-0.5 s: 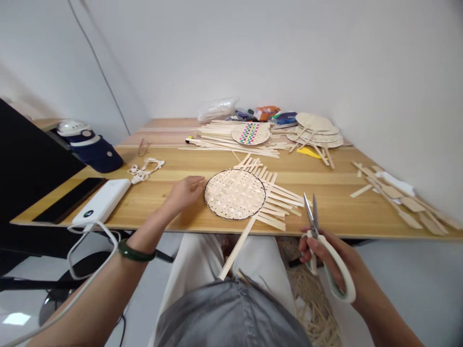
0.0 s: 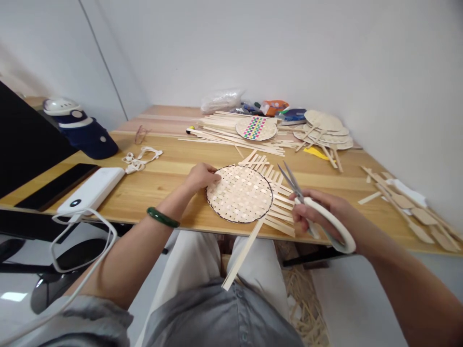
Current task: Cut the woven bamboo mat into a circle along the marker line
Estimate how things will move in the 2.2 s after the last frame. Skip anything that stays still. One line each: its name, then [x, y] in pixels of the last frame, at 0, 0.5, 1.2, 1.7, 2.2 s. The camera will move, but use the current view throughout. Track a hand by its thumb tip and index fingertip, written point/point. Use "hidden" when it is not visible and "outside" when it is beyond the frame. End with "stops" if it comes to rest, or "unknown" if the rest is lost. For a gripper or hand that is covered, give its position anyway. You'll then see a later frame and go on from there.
woven bamboo mat with black circle outline: [240, 194] [243, 183] [238, 176] [231, 155] [226, 143]
white-handled scissors: [305, 204] [293, 156] [318, 156] [319, 176] [310, 175]
left hand: [220, 174]/[218, 174] [229, 162]/[228, 163] [219, 161]/[220, 158] [209, 144]/[212, 147] [211, 139]/[211, 141]
right hand: [290, 207]/[291, 210] [282, 164]/[284, 158] [306, 160]/[313, 160] [309, 178]/[314, 178] [306, 179]/[309, 176]

